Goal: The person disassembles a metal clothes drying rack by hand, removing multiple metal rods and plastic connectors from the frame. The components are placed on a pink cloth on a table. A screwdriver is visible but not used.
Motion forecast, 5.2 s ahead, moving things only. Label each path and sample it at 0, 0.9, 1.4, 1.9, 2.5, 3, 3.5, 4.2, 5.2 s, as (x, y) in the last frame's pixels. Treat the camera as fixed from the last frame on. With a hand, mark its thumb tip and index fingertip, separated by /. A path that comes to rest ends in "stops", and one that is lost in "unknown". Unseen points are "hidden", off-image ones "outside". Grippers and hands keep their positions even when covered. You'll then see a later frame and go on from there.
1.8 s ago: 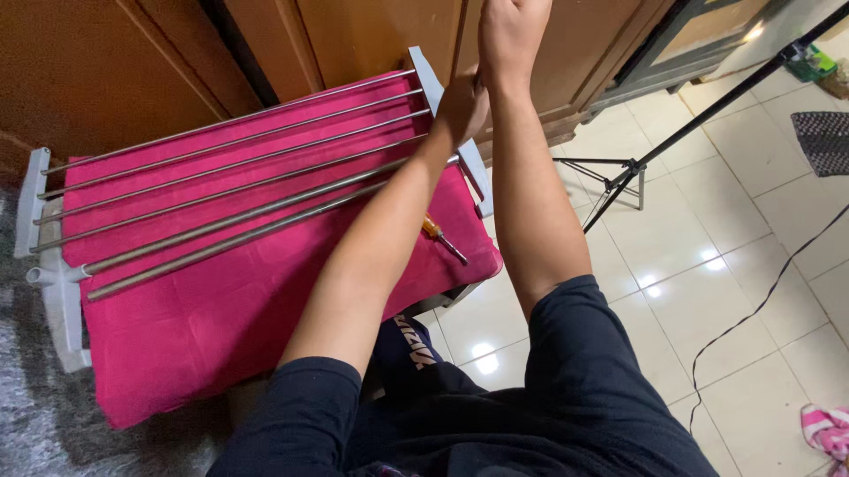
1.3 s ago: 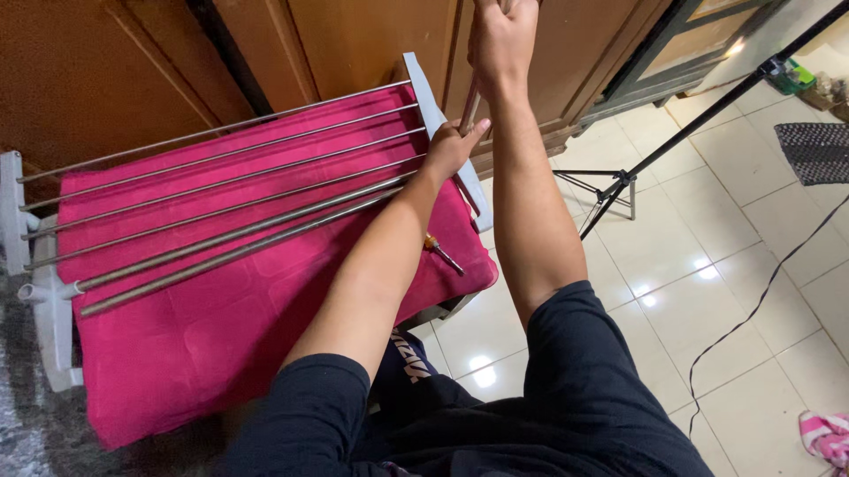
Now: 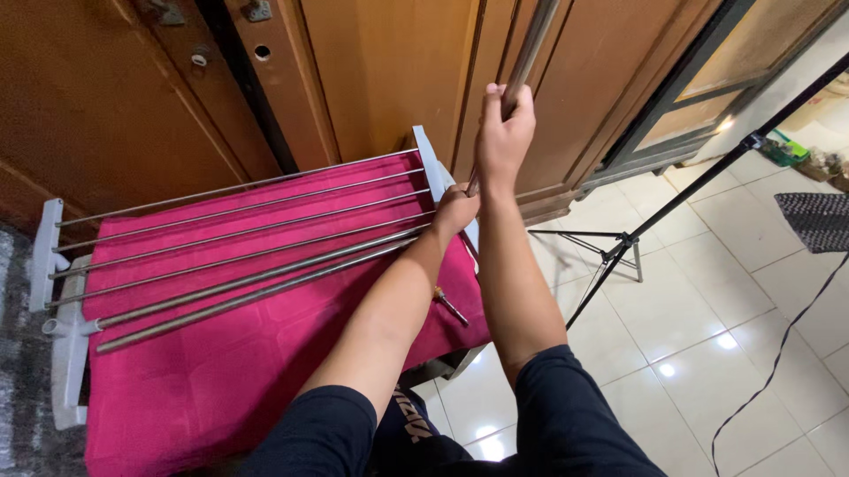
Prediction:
thick steel tube: (509, 101) (503, 108) (500, 95) (495, 112) (488, 112) (496, 104) (496, 101) (489, 107) (486, 101)
left hand: (488, 189)/(479, 201) (483, 186)/(479, 194) (486, 192)/(477, 205) (479, 187)/(474, 196) (463, 197)/(462, 186) (470, 195)/(468, 189) (468, 194)/(465, 189) (473, 196)/(465, 182) (466, 196)/(463, 187)
right hand: (492, 84)/(493, 102) (484, 98)/(498, 97) (481, 84)/(495, 115) (480, 92)/(483, 120) (479, 92)/(479, 114) (478, 84)/(487, 103) (485, 76)/(484, 108) (471, 96)/(482, 102) (476, 87)/(476, 106)

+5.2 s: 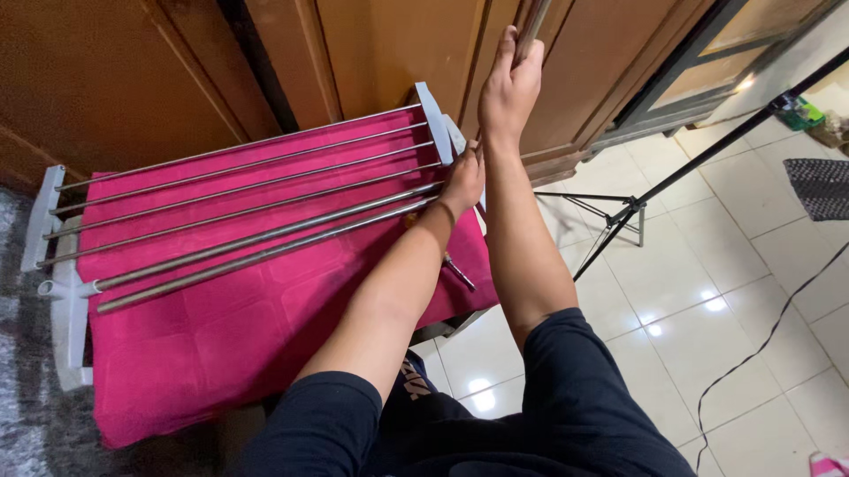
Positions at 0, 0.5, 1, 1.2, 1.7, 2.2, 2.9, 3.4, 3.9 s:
thick steel tube: (521, 50) (529, 13) (400, 141) (351, 190) (299, 245) (283, 241) (287, 241) (286, 250) (297, 251)
thick steel tube: (279, 250) (279, 250) (279, 250) (279, 250) (298, 260) (301, 247) (293, 249) (287, 260) (297, 261)
left hand: (486, 159)/(483, 149) (486, 158)/(483, 151) (469, 211)/(466, 176) (399, 278)/(395, 250) (238, 320)/(230, 303) (261, 289)/(247, 268) (257, 279)/(226, 255) (187, 306)/(146, 294) unknown
right hand: (513, 33)/(509, 56) outside/(532, 27) unknown

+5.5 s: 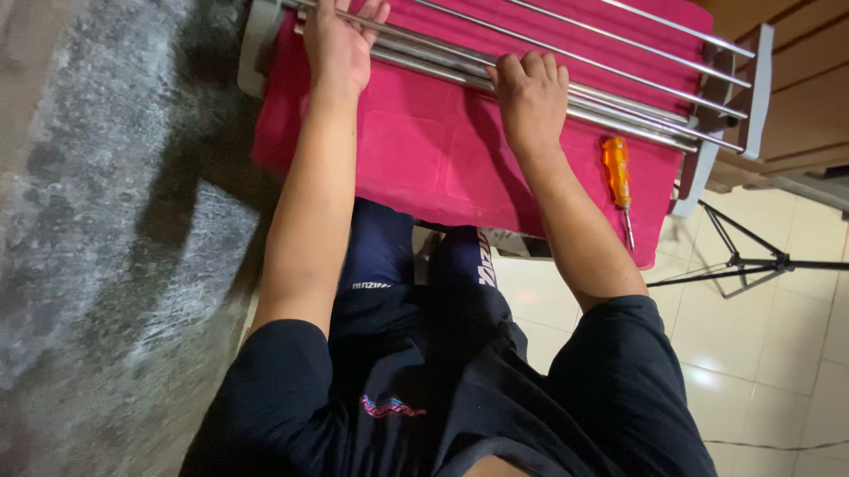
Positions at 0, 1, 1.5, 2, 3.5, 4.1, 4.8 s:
four-rod rack panel with plastic ends: (544, 37) (554, 33) (587, 28) (647, 54) hidden (699, 89) (711, 88)
gray plastic rack foot: (260, 37) (260, 37) (260, 37) (277, 12) (270, 1) (291, 12) (287, 4)
orange-handled screwdriver: (620, 186) (620, 186) (620, 186) (620, 186) (625, 169) (567, 181) (561, 170)
right hand: (489, 71)/(504, 68) (505, 44)/(519, 49) (502, 31)/(516, 33) (537, 65)/(556, 30) (625, 176)/(647, 165) (572, 191)/(585, 167) (730, 85)/(724, 93)

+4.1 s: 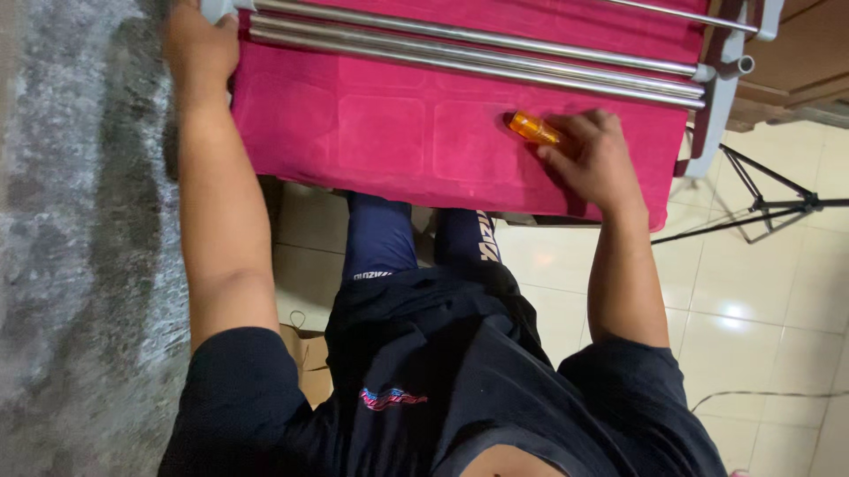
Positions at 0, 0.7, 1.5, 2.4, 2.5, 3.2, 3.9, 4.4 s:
four-rod rack panel with plastic ends: (677, 11) (700, 5) hidden (610, 3) (610, 7) (666, 10) (696, 13) hidden
steel crossbar with attached gray foot: (478, 37) (456, 29) (455, 36) (454, 55) (452, 60) (447, 63) (444, 74) (451, 76)
gray plastic rack foot: (219, 8) (212, 2) outside (213, 13) (211, 17) (208, 18) (207, 23) (209, 26)
left hand: (230, 16)/outside (219, 26)/(207, 16) (211, 24)/(197, 12) (216, 37)/(201, 31) (213, 42)/(199, 37) (210, 44)/(200, 36) (210, 47)/(198, 39) (213, 48)/(202, 47)
right hand: (554, 149)/(564, 120) outside/(717, 9) outside (740, 16)/(739, 21) (729, 18)/(726, 25) (716, 32)/(698, 43) (715, 18)/(699, 52) (721, 20)/(702, 46)

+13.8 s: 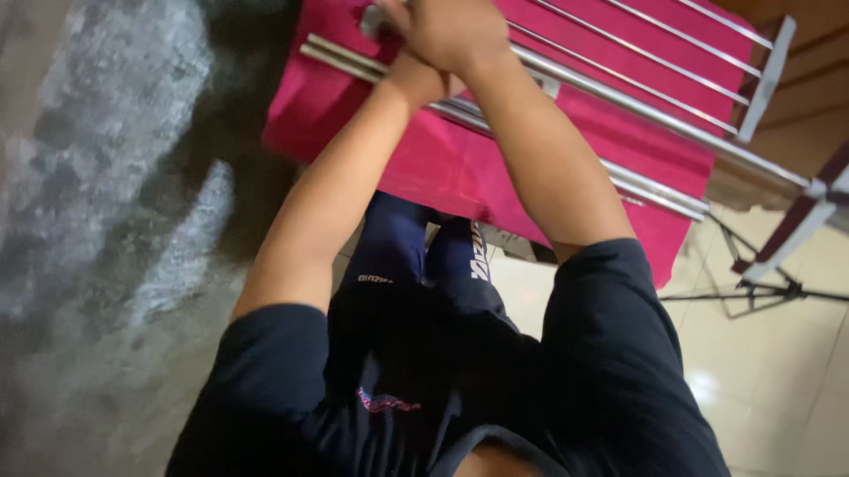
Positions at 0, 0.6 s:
gray plastic rack foot: (444, 46) (486, 36)
left hand: (473, 67)/(475, 44) (497, 86)/(500, 53)

